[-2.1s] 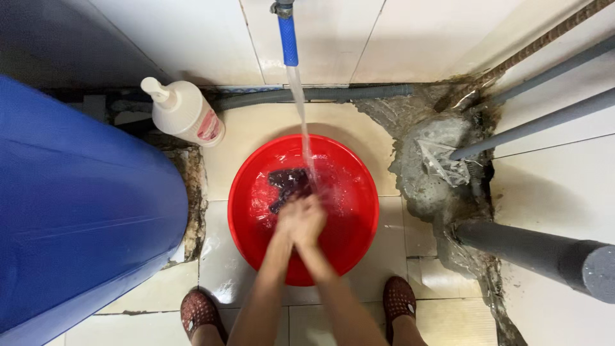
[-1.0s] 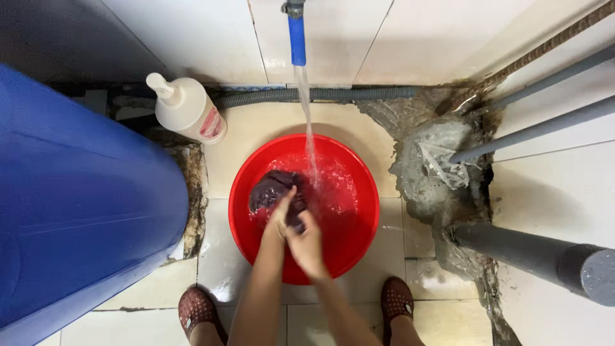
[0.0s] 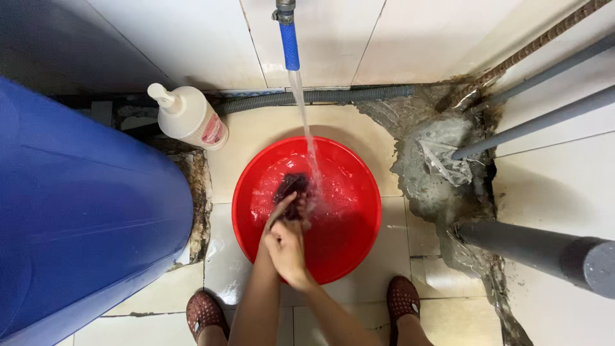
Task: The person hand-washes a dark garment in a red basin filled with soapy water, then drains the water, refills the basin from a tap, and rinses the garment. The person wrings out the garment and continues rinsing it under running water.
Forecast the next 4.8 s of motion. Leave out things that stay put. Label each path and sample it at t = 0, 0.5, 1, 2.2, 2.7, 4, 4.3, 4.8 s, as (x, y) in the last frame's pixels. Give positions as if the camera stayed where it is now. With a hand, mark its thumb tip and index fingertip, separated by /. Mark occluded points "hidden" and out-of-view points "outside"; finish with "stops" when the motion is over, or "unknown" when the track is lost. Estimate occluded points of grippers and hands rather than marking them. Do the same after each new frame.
dark purple garment: (292, 195) (302, 204) (298, 203) (280, 189) (288, 199) (296, 190) (301, 199) (310, 195)
left hand: (295, 195)/(304, 196) (299, 196)/(306, 194) (293, 184)/(303, 184) (284, 201)/(295, 192) (286, 200)/(292, 195) (288, 191)/(298, 194) (288, 205)/(299, 206) (317, 202)/(317, 206)
right hand: (276, 230)/(278, 229) (319, 173)/(326, 152) (247, 44)/outside (283, 187)/(286, 196) (297, 195)/(304, 192) (298, 186)/(301, 190) (322, 195)/(331, 192) (320, 200)/(323, 196)

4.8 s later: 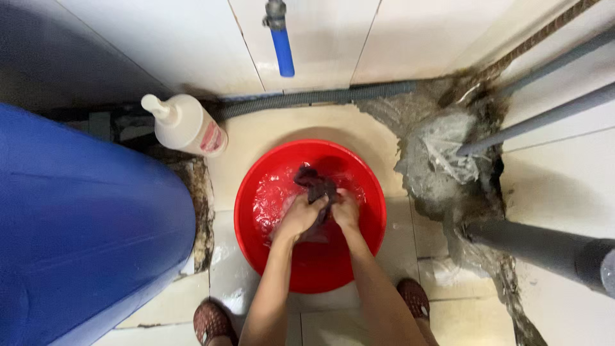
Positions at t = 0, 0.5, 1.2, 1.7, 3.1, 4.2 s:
dark purple garment: (316, 190) (305, 192) (288, 186) (296, 185) (313, 200) (287, 197)
left hand: (324, 199)/(324, 202) (288, 192)/(283, 169) (280, 187)/(291, 182) (286, 187)/(298, 187) (320, 209)/(319, 200) (287, 174)/(305, 178)
right hand: (327, 195)/(329, 190) (341, 198)/(351, 187) (281, 197)/(286, 198) (292, 187)/(293, 190) (330, 181)/(323, 178) (282, 224)/(285, 210)

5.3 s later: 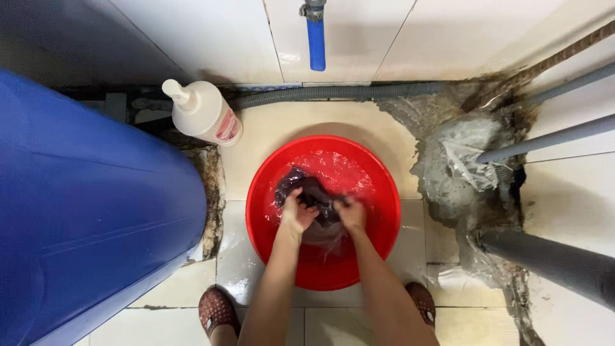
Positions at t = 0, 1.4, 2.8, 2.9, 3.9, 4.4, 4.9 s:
dark purple garment: (309, 195) (313, 185) (320, 178) (310, 183) (320, 196) (315, 204) (322, 233)
left hand: (301, 188)/(305, 197) (315, 188)/(308, 176) (315, 190)/(312, 175) (324, 203)/(315, 173) (320, 227)/(330, 188) (281, 211)/(316, 201) (306, 211)/(312, 197)
right hand: (336, 198)/(339, 196) (342, 196)/(357, 177) (350, 201)/(349, 186) (338, 191)/(332, 182) (310, 214)/(320, 182) (322, 217)/(329, 189) (345, 218)/(304, 234)

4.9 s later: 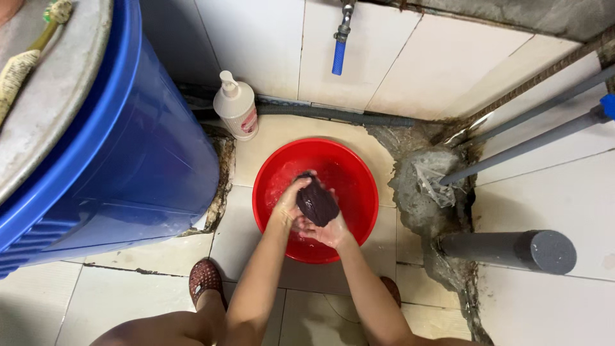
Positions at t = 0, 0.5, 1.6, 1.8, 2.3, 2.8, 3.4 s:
dark purple garment: (316, 201) (310, 200) (313, 204) (318, 212) (307, 199) (305, 217) (299, 194)
left hand: (308, 180)/(313, 172) (317, 185)/(313, 179) (308, 165)/(309, 176) (326, 177)/(322, 184) (321, 178)/(316, 186) (308, 196)/(304, 203) (272, 152)/(294, 157)
right hand: (336, 192)/(301, 203) (306, 214)/(303, 210) (331, 195)/(296, 206) (335, 212)/(297, 213) (294, 210)/(295, 211) (300, 227)/(312, 210) (315, 188)/(290, 193)

